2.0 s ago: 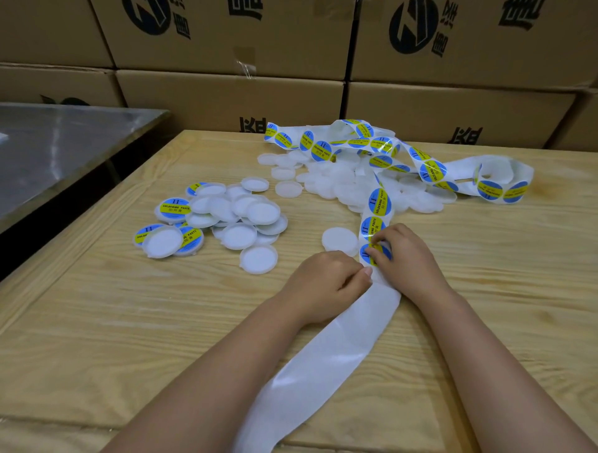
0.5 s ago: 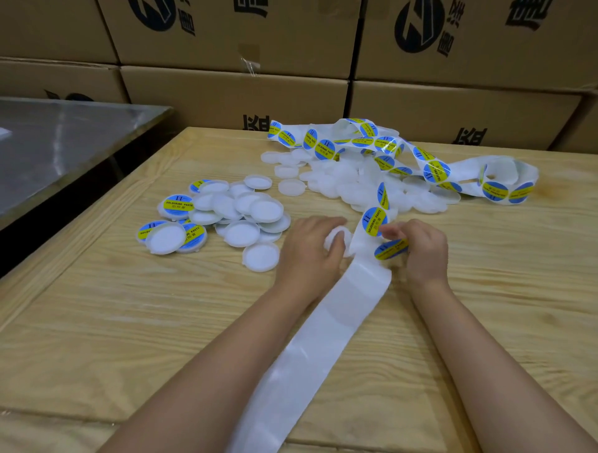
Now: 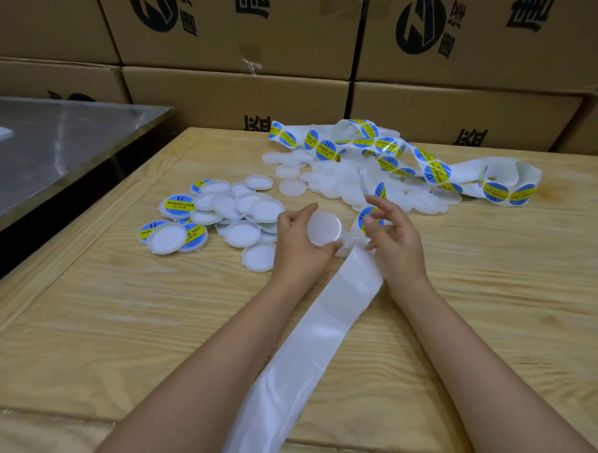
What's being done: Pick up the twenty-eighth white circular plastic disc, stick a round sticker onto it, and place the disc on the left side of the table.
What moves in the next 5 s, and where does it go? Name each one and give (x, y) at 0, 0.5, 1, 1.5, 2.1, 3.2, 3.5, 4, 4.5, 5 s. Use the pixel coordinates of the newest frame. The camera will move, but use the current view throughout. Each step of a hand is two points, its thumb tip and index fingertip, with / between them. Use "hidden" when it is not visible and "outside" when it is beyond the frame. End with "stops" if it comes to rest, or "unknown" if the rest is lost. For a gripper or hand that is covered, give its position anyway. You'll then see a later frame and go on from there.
white plastic disc: (323, 229) (342, 231) (330, 220) (335, 236) (339, 225) (347, 229) (346, 228) (342, 228) (349, 234) (343, 225)
round blue and yellow sticker: (380, 193) (381, 192) (380, 187) (379, 195) (380, 209) (348, 227) (346, 228) (341, 228) (349, 234) (343, 225)
left hand: (341, 240)/(317, 200) (323, 225)/(333, 215) (313, 218)/(320, 217) (325, 212)/(335, 216) (322, 218)/(332, 221) (331, 221)/(342, 225) (331, 220)/(342, 226) (331, 221)/(339, 227) (335, 226)/(344, 233) (326, 218)/(337, 225)
right hand: (361, 219)/(365, 199) (352, 231)/(365, 191) (381, 213)/(384, 194) (342, 229)/(357, 196) (391, 208)/(385, 207) (363, 218)/(347, 218) (357, 220)/(348, 222) (352, 223)/(355, 224) (359, 216)/(363, 228) (333, 229)/(349, 219)

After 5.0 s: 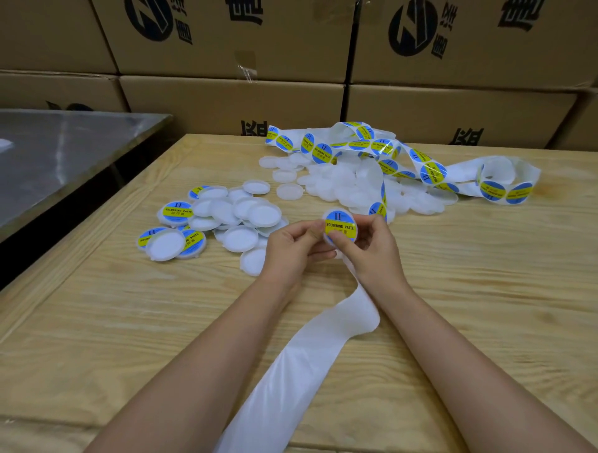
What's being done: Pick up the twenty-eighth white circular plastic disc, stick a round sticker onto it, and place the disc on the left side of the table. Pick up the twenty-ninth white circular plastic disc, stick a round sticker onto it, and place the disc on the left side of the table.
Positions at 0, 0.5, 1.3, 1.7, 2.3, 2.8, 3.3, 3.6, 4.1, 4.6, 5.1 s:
white plastic disc: (339, 228) (338, 239) (264, 212) (260, 217) stops
white plastic disc: hidden hidden (332, 243) (332, 243) (332, 243) (332, 243) (332, 243) (336, 245) (312, 214) (338, 230) (341, 235)
round blue and yellow sticker: (377, 211) (377, 211) (365, 234) (370, 249) (367, 254) (370, 256) (376, 263) (388, 259) (370, 198) (350, 225) (345, 234)
long sticker backing strip: (360, 290) (360, 290) (366, 275) (377, 291) (373, 293) (370, 289) (364, 290) stops
left hand: (322, 221)/(333, 228) (319, 224)/(330, 232) (261, 228)/(263, 225) (364, 272)/(355, 276) (362, 270)/(358, 273) (360, 269)/(351, 275) (359, 269)/(349, 278) (339, 252)/(336, 236) (291, 211)/(298, 213) (318, 219)/(328, 222) (323, 222)/(330, 225)
right hand: (330, 232)/(345, 221) (353, 226)/(362, 242) (363, 247)/(357, 234) (372, 243)/(372, 241) (367, 250)/(367, 236) (374, 249)/(372, 246) (377, 242)/(389, 258) (386, 234)/(378, 249) (392, 213)/(382, 203) (364, 219)/(353, 215) (357, 226)/(345, 225)

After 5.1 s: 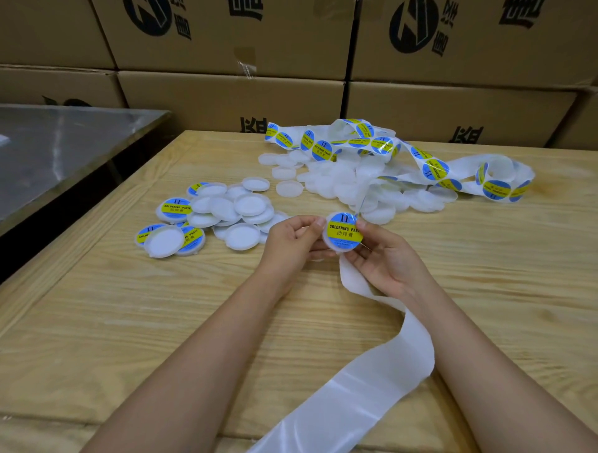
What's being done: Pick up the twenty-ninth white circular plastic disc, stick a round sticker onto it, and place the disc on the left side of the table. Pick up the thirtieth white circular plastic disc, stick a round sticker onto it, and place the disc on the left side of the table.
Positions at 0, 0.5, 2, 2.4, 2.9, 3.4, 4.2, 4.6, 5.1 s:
white plastic disc: (341, 232) (341, 233) (348, 232) (333, 226) (343, 240) (286, 201) (260, 225) stops
round blue and yellow sticker: (345, 231) (342, 233) (349, 232) (333, 226) (343, 240) (286, 201) hidden hidden hidden
round blue and yellow sticker: (370, 219) (370, 219) (370, 219) (370, 219) (370, 219) (370, 219) (370, 219) (351, 228) (347, 243)
long sticker backing strip: (361, 285) (361, 285) (361, 285) (361, 285) (361, 285) (361, 285) (332, 274) (351, 275) (341, 276)
left hand: (323, 218)/(330, 222) (325, 222)/(328, 226) (328, 227)/(329, 229) (312, 216)/(321, 220) (323, 224)/(331, 229) (272, 199)/(275, 201) (328, 240)/(349, 217) (341, 257)/(357, 218) (342, 232)/(352, 225)
right hand: (357, 223)/(345, 222) (351, 223)/(341, 228) (336, 220)/(357, 222) (334, 228)/(346, 215) (353, 216)/(367, 236) (346, 227)/(349, 214) (354, 230)/(358, 203) (348, 233)/(346, 212) (352, 237)/(350, 211)

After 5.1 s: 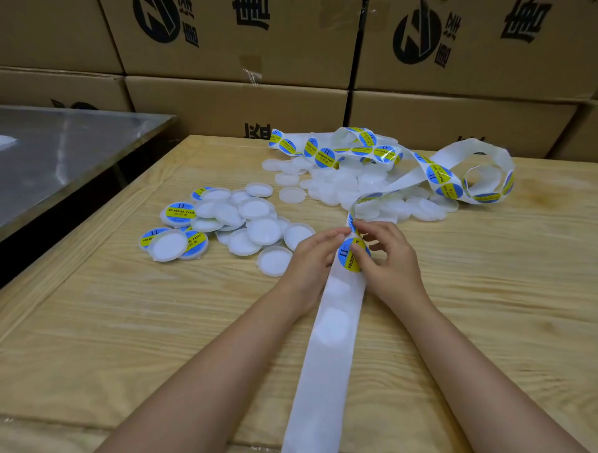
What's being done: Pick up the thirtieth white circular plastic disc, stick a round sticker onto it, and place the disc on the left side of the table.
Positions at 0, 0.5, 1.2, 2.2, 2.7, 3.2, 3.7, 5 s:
white plastic disc: hidden hidden hidden hidden hidden (348, 241) (337, 254) (332, 230)
round blue and yellow sticker: (352, 254) (350, 255) (367, 237) hidden hidden hidden hidden (350, 227)
long sticker backing strip: (344, 285) (340, 283) (346, 271) (334, 283) stops
left hand: (344, 240)/(354, 233) (344, 235)/(358, 230) (332, 238)/(345, 231) (356, 243)/(358, 216) (366, 228)/(364, 212) (321, 265)/(333, 265) (331, 258)/(337, 253) (319, 235)/(334, 228)
right hand: (354, 245)/(352, 219) (349, 246)/(357, 242) (381, 242)/(384, 240) (382, 243)/(390, 202) (392, 233)/(403, 202) (382, 229)/(382, 214) (369, 237)/(366, 217) (367, 222)/(368, 230)

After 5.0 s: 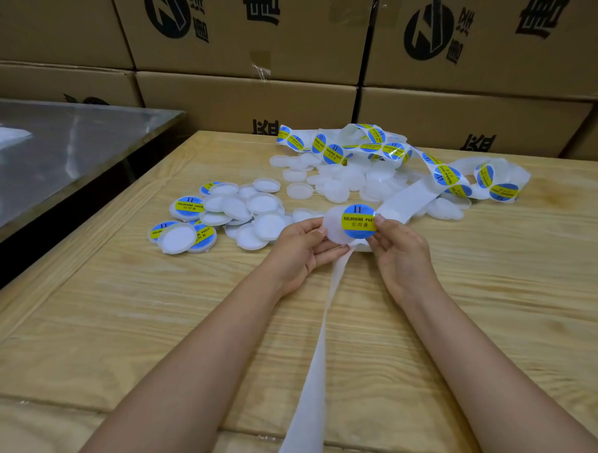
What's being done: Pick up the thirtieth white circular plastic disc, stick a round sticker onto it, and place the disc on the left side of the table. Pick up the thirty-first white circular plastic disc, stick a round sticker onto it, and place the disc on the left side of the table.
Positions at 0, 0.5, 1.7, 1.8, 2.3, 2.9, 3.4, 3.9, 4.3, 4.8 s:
white plastic disc: (340, 225) (351, 229) (350, 231) (351, 231) (361, 234) (356, 220) (348, 227) (281, 199) (286, 227) (286, 227)
round blue and yellow sticker: (359, 221) (351, 229) (346, 231) (347, 231) (355, 236) (352, 222) (347, 230) hidden hidden hidden
long sticker backing strip: (340, 268) (340, 268) (340, 268) (340, 268) (340, 268) (340, 268) (340, 268) (340, 268) (379, 250) (365, 273)
left hand: (327, 230)/(341, 223) (332, 231)/(347, 227) (334, 233)/(344, 229) (335, 232)/(345, 227) (342, 235)/(352, 231) (335, 225)/(347, 217) (326, 227)/(338, 224) (276, 215)/(279, 206) (352, 233)/(347, 210) (365, 236)/(353, 221)
right hand: (375, 218)/(376, 225) (366, 223)/(364, 232) (359, 228)/(364, 236) (359, 227)/(364, 234) (370, 220)/(371, 228) (341, 230)/(369, 219) (370, 223)/(370, 228) (402, 219)/(422, 221) (392, 228)/(399, 215) (369, 234)/(360, 208)

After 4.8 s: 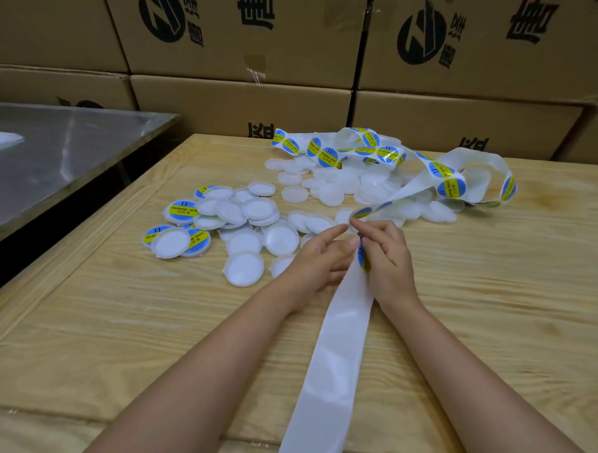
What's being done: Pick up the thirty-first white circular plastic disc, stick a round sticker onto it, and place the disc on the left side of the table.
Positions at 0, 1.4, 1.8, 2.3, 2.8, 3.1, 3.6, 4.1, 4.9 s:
white plastic disc: (317, 245) (317, 245) (317, 245) (317, 245) (332, 243) (333, 229) (334, 227) (336, 231) (341, 233)
round blue and yellow sticker: (363, 257) (365, 251) (371, 210) (347, 204) (347, 196) (379, 185) (363, 213) (346, 228) (341, 232)
long sticker backing strip: (356, 278) (352, 277) (337, 281) stops
left hand: (359, 240)/(348, 225) (339, 243)/(350, 242) (368, 260)/(355, 243) (313, 252)/(310, 244) (334, 234)/(332, 230) (316, 227)/(324, 214) (315, 225)/(322, 228) (319, 226)/(327, 230) (324, 229)/(329, 232)
right hand: (363, 237)/(353, 212) (376, 242)/(379, 241) (382, 223)/(386, 217) (360, 235)/(355, 214) (343, 244)/(346, 208) (349, 236)/(377, 195) (373, 214)/(369, 214) (361, 218)/(359, 225) (355, 222)/(353, 232)

